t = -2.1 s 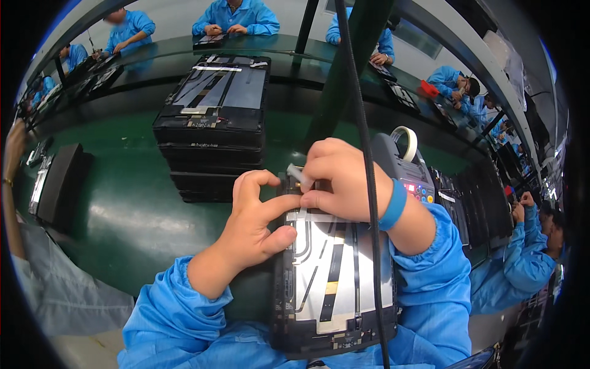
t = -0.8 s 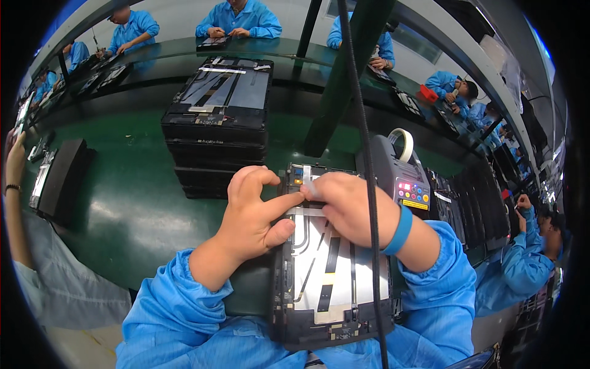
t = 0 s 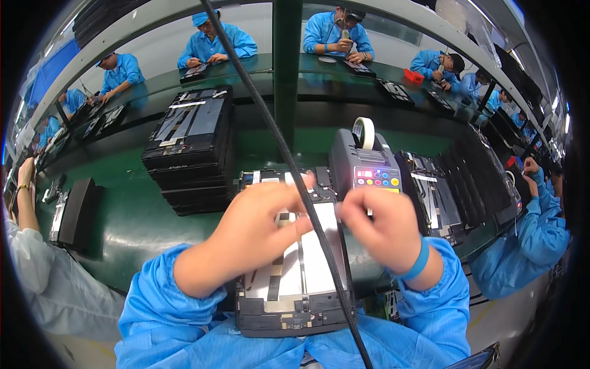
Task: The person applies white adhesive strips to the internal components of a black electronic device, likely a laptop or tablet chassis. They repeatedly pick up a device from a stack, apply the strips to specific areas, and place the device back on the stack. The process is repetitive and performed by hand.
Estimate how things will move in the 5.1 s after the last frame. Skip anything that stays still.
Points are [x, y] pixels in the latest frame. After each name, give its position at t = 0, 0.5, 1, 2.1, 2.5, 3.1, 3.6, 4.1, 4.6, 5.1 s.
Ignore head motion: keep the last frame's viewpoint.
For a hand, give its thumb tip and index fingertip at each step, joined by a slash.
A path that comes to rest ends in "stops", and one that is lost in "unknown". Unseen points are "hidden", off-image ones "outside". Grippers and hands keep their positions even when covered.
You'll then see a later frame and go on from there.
black tablet chassis with silver panel: [290, 256] [290, 256] [290, 256] [290, 256] [290, 256] [186, 117] [190, 109] stops
white adhesive strip: [338, 210] [332, 146] [315, 147] [325, 194] [322, 193] hidden hidden hidden hidden hidden
white adhesive strip: hidden hidden hidden hidden [373, 207] hidden hidden [372, 203] [277, 281] [279, 237]
white adhesive strip: hidden hidden hidden hidden [379, 208] hidden hidden [378, 203] [342, 204] [287, 205]
left hand: [308, 226]/[314, 195] [319, 211]/[333, 190] [302, 208]/[314, 195] [312, 199]/[312, 189] [262, 261]/[245, 204] [94, 125]/[147, 96] [118, 120]/[136, 108] [217, 274]/[226, 245] [272, 293]/[268, 281] [250, 237]/[246, 223]
right hand: [344, 211]/[346, 210] [338, 173]/[337, 156] [322, 187]/[323, 155] [324, 192]/[335, 190] [345, 262]/[355, 224] [225, 125]/[235, 107] [232, 129]/[246, 110] [377, 208]/[370, 215] [292, 288]/[289, 282] [279, 228]/[288, 222]

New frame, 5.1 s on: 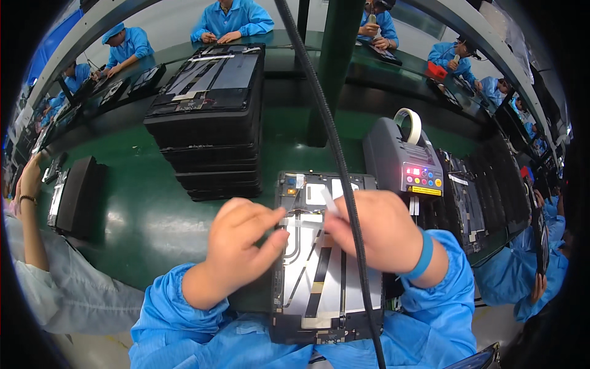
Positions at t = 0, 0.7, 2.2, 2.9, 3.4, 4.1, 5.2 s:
white adhesive strip: [318, 236] [287, 177] [303, 202] [300, 195] [298, 188] [292, 191] [292, 191]
white adhesive strip: [329, 200] [293, 160] [305, 173] [303, 160] [305, 198] [356, 275] [351, 155]
left hand: [287, 237]/[284, 221] [284, 231]/[282, 210] [284, 229]/[294, 210] [283, 228]/[294, 208] [281, 228]/[289, 207] [338, 299]/[338, 292] [338, 225]/[351, 204]
right hand: [326, 230]/[336, 223] [304, 196]/[301, 176] [303, 190]/[310, 190] [313, 190]/[301, 175] [321, 216]/[305, 205] [357, 290]/[360, 278] [359, 194]/[361, 167]

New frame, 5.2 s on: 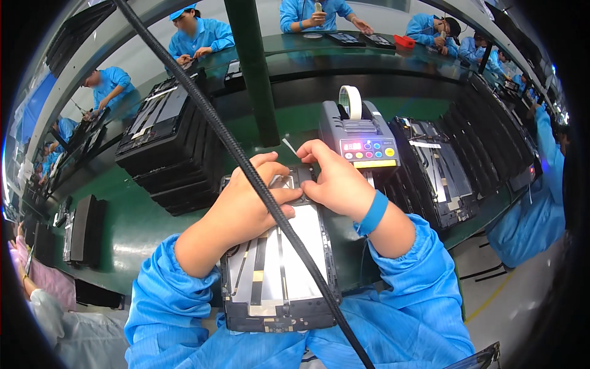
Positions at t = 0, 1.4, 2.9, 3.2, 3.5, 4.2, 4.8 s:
black tablet chassis with silver panel: [159, 114] [159, 114] [159, 114] [159, 114] [159, 114] [159, 114] [162, 95]
black tablet chassis with silver panel: [277, 254] [277, 254] hidden [272, 248] [268, 248] [271, 250] [131, 112]
white adhesive strip: [289, 147] [312, 184] [308, 189] [312, 190] [316, 185] [316, 185] hidden
left hand: [287, 215]/[296, 193] [296, 188]/[290, 177] unknown
right hand: [305, 182]/[303, 155] [315, 179]/[320, 184] [306, 181]/[307, 176] [306, 183]/[310, 176] [315, 178]/[312, 169] [354, 294]/[339, 238] [182, 100]/[193, 85]

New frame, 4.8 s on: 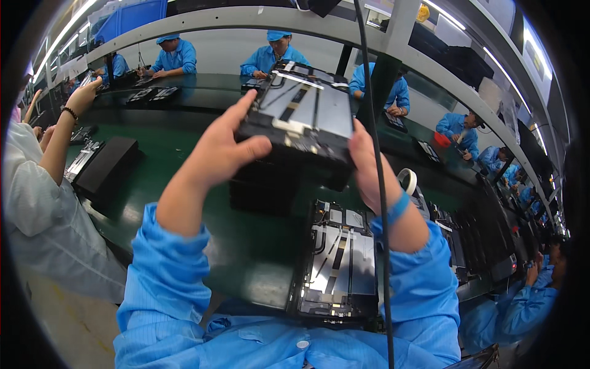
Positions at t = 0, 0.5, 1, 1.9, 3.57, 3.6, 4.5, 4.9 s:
black tablet chassis with silver panel: [300, 109] [278, 111] stops
black tablet chassis with silver panel: [300, 109] [278, 110] stops
white adhesive strip: hidden hidden [408, 238] [336, 275] [326, 202] [326, 203] [322, 222] [328, 217]
white adhesive strip: hidden hidden [412, 239] hidden [322, 189] [323, 189] [335, 192] [335, 187]
left hand: [270, 148]/[254, 99] [252, 122]/[244, 99] [238, 173]/[227, 136] [330, 284]/[334, 269] [310, 247]/[316, 225] stops
right hand: [353, 133]/[340, 122] [310, 115]/[309, 116] [415, 223]/[412, 213] [342, 287]/[339, 284] [331, 219]/[326, 197] [331, 218]/[327, 196] [326, 217]/[328, 200] [331, 215]/[333, 200]

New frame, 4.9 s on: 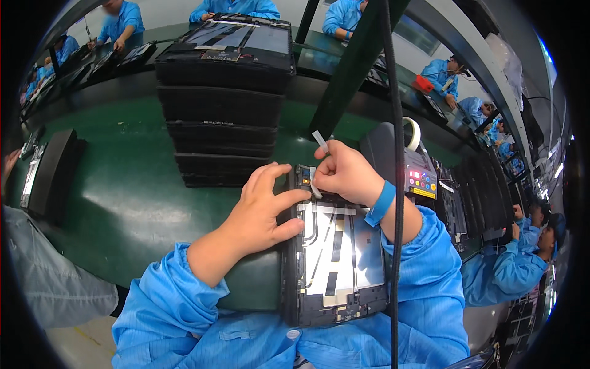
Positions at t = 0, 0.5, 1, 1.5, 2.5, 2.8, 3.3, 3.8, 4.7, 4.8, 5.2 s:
black tablet chassis with silver panel: [336, 249] [337, 249] [336, 249] [342, 254] [331, 253] [321, 269] [319, 272] [322, 272] stops
white adhesive strip: [314, 184] [312, 183] [314, 179] [324, 210] stops
white adhesive strip: [320, 141] [314, 140] [328, 166] [347, 201] [376, 220] [369, 233] [364, 168] [354, 170] [350, 213] stops
left hand: [298, 226]/[303, 196] [298, 224]/[302, 195] [300, 225]/[305, 195] [298, 230]/[306, 200] [366, 206]/[371, 191] [351, 223]/[355, 211] [337, 227]/[345, 212] [337, 244]/[350, 212] [343, 220]/[340, 208] [343, 217]/[338, 208] [343, 214]/[337, 205]
right hand: [317, 179]/[318, 158] [315, 178]/[317, 155] [329, 195]/[316, 180] [347, 215]/[342, 210] [359, 268]/[367, 225] [349, 290]/[356, 238] [351, 202]/[355, 180] [349, 208]/[346, 177] [351, 207]/[353, 205] [350, 207]/[354, 205] [346, 205]/[356, 204]

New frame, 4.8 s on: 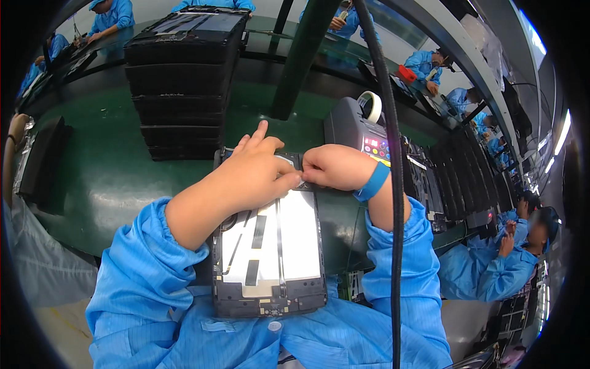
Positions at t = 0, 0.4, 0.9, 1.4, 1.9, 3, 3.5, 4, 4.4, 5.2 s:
black tablet chassis with silver panel: [267, 240] [267, 240] [267, 240] [267, 240] [248, 89] [194, 16] [189, 18] [189, 18] [189, 18] hidden
white adhesive strip: hidden hidden hidden hidden hidden hidden [362, 174] [263, 232] [260, 219] [221, 160]
white adhesive strip: hidden hidden hidden hidden hidden hidden [367, 175] [329, 190] [275, 209] [225, 151]
left hand: [294, 185]/[291, 177] [297, 184]/[293, 176] [293, 187]/[294, 175] [245, 309]/[210, 216] [217, 285]/[131, 55] [144, 41]/[139, 14] [225, 174]/[232, 153] [260, 236]/[259, 222] [250, 222]/[250, 213] [214, 192]/[225, 191]
right hand: [304, 176]/[310, 176] [301, 175]/[313, 176] [305, 168]/[310, 171] [320, 249]/[322, 212] [345, 200]/[351, 104] [316, 118]/[310, 86] [367, 175]/[357, 181] [277, 241]/[275, 237] [274, 219]/[277, 213] [239, 173]/[234, 158]

